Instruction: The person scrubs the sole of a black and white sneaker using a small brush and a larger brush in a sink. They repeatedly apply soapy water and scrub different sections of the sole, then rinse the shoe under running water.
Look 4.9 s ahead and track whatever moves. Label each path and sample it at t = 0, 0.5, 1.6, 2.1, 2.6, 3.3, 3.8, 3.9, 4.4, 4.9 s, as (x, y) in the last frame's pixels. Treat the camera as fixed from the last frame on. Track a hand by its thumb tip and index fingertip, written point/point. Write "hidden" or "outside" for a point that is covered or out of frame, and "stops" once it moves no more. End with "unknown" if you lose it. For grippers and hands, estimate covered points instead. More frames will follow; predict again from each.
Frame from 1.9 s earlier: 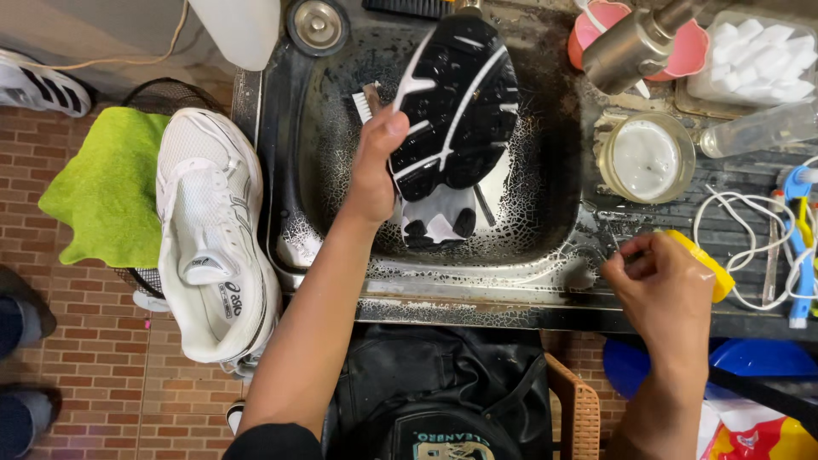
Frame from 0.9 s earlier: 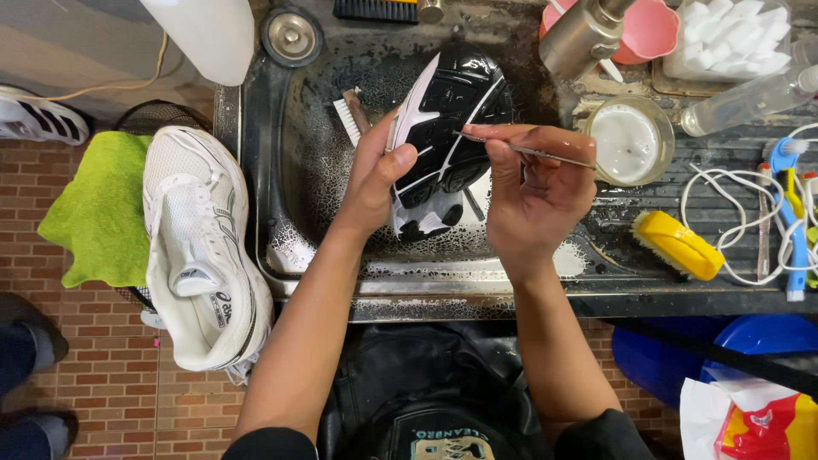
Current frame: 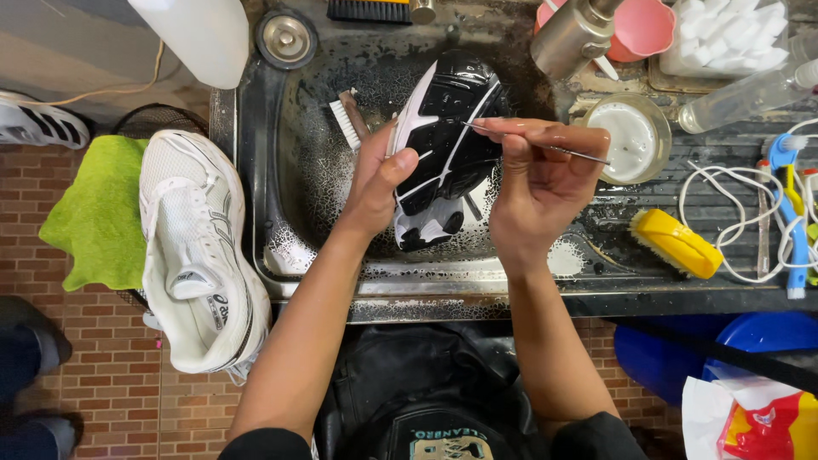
thin metal pick: (537, 143) (523, 153) (524, 155) (539, 150) (529, 148) (528, 154) (546, 153) (540, 153) (538, 149) (544, 129)
left hand: (414, 156)/(443, 121) (423, 162)/(448, 121) (427, 164)/(452, 126) (418, 161)/(440, 116) (421, 160)/(443, 115) (425, 163)/(448, 132) (423, 179)/(454, 137) (427, 183)/(454, 138) (425, 183)/(446, 149) (423, 176)/(448, 148)
right hand: (517, 140)/(546, 149) (504, 147)/(525, 155) (508, 149)/(525, 157) (517, 143)/(537, 150) (516, 143)/(529, 147) (510, 144)/(523, 151) (535, 144)/(545, 148) (526, 142)/(537, 150) (525, 142)/(529, 148) (537, 129)/(539, 131)

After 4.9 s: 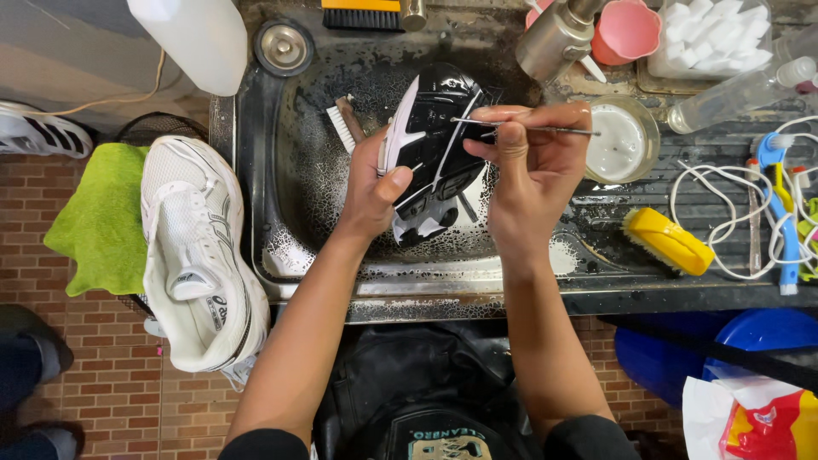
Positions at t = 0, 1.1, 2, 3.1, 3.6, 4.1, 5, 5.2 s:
black-soled white sneaker: (435, 149) (404, 135) (410, 138) (401, 141) (397, 133) (379, 100) (494, 98) (512, 113)
thin metal pick: (525, 126) (503, 163) (486, 162) (525, 155) (482, 156) (412, 11) (601, 83) (611, 77)
left hand: (412, 175)/(437, 149) (353, 127)/(388, 109) (350, 140)/(375, 121) (337, 119)/(376, 108) (345, 125)/(350, 109) (351, 120)/(344, 107) (471, 123)/(484, 96) (502, 138)/(501, 118)
right hand: (518, 127)/(521, 129) (491, 159)/(500, 165) (471, 158)/(478, 170) (520, 154)/(527, 160) (500, 146)/(491, 144) (419, 41)/(408, 39) (590, 105)/(571, 102) (596, 104)/(578, 103)

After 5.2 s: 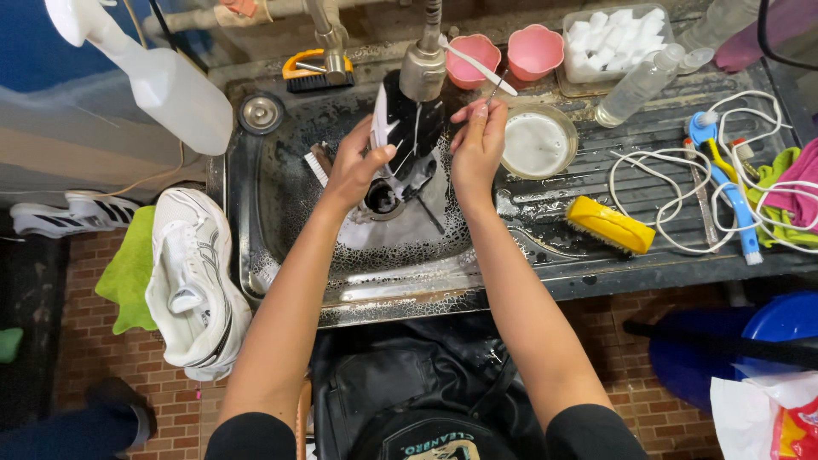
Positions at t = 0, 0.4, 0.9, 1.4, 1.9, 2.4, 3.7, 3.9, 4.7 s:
black-soled white sneaker: (406, 132) (413, 128) (291, 143) (283, 146) (305, 150) (338, 152) (350, 159) stops
thin metal pick: (493, 92) (491, 93) (392, 132) (284, 58) (381, 130) (371, 139) (368, 142) (364, 146) (376, 143)
left hand: (398, 151)/(404, 138) (412, 140)/(402, 144) (254, 158)/(288, 148) (253, 168)/(276, 141) (280, 161)/(304, 153) (314, 161)/(338, 139) (323, 163)/(352, 149) (320, 161)/(349, 145) (319, 170)/(349, 140)
right hand: (488, 115)/(474, 117) (487, 114)/(472, 116) (391, 149)/(383, 155) (286, 61)/(295, 75) (366, 137)/(383, 135) (356, 139)/(369, 143) (353, 141)/(369, 144) (352, 143)/(360, 146) (364, 139)/(372, 141)

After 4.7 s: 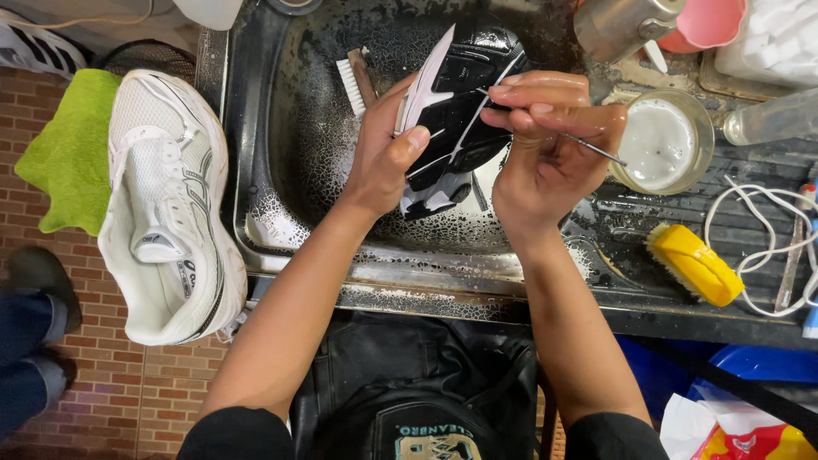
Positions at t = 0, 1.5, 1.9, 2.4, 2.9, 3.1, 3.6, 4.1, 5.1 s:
thin metal pick: (552, 126) (549, 127) (542, 129) (558, 118) (553, 120) (554, 119) (552, 133) (524, 169) (551, 132)
left hand: (426, 132)/(462, 83) (427, 126)/(461, 86) (424, 126)/(463, 85) (426, 131)/(463, 84) (428, 130)/(463, 90) (426, 129)/(465, 94) (419, 133)/(461, 94) (431, 139)/(456, 99) (423, 146)/(461, 111)
right hand: (532, 112)/(549, 122) (528, 115)/(547, 121) (518, 110)/(532, 121) (538, 106)/(552, 112) (535, 107)/(539, 116) (532, 103)/(537, 117) (527, 125)/(550, 126) (489, 133)/(507, 146) (535, 124)/(551, 127)

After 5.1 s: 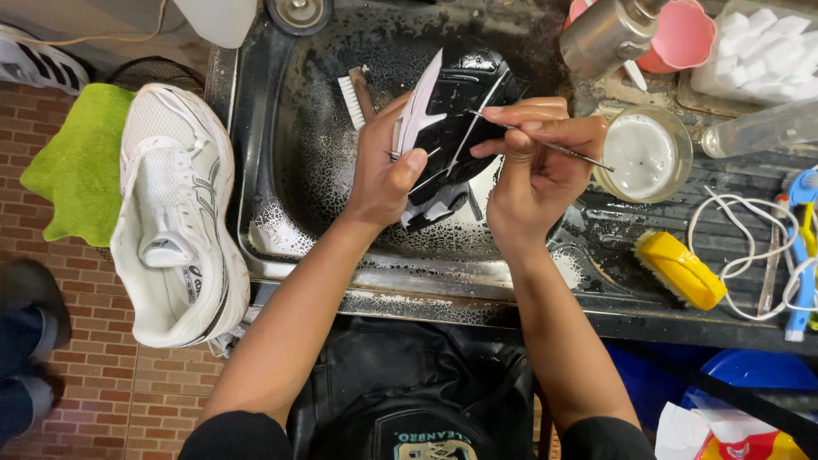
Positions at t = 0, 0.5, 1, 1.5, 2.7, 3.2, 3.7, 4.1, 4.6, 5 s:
black-soled white sneaker: (451, 134) (453, 133) (424, 116) (424, 117) (405, 116) (408, 122) stops
thin metal pick: (539, 141) (582, 156) (491, 152) (518, 148) (443, 166) (446, 162) (460, 155) stops
left hand: (423, 154)/(457, 123) (413, 163)/(458, 125) (365, 100)/(398, 79) (353, 94)/(370, 64) (341, 98)/(359, 83) (344, 100)/(359, 84) (339, 105)/(350, 88) stops
right hand: (525, 134)/(539, 136) (569, 152)/(583, 148) (471, 144)/(488, 154) (501, 145)/(513, 146) (424, 161)/(424, 174) (423, 159)/(426, 168) (437, 162)/(448, 156) (432, 154)/(443, 162) (436, 153)/(440, 162) (437, 150)/(445, 157)

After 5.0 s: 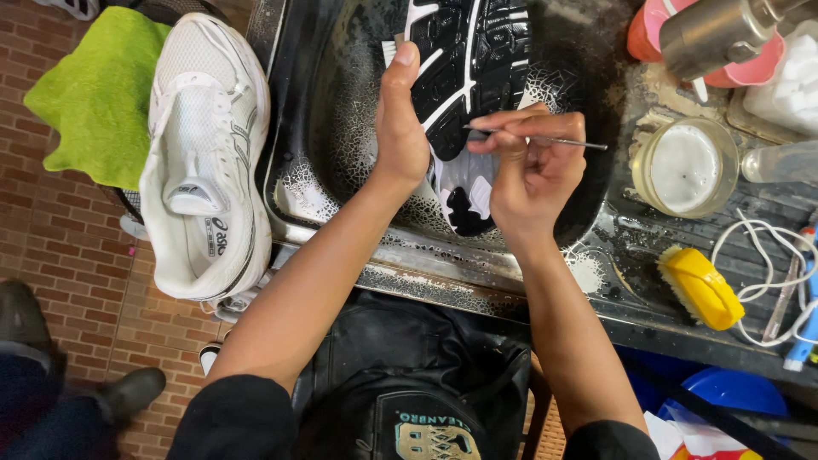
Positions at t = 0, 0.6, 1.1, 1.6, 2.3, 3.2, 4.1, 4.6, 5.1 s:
thin metal pick: (534, 137) (528, 140) (523, 142) (535, 137) (535, 141) (506, 151) (519, 188) (508, 172) (526, 147)
left hand: (404, 68)/(410, 52) (404, 67)/(406, 48) (402, 68)/(408, 51) (410, 64)/(405, 47) (412, 62)/(403, 44) (406, 56)/(427, 40) (405, 65)/(452, 71) (400, 72)/(432, 56) (412, 69)/(422, 46)
right hand: (513, 130)/(519, 139) (502, 139)/(512, 142) (497, 135)/(505, 144) (510, 137)/(517, 136) (510, 135)/(521, 140) (487, 144)/(487, 156) (485, 170)/(501, 178) (519, 139)/(480, 166) (517, 134)/(501, 146)

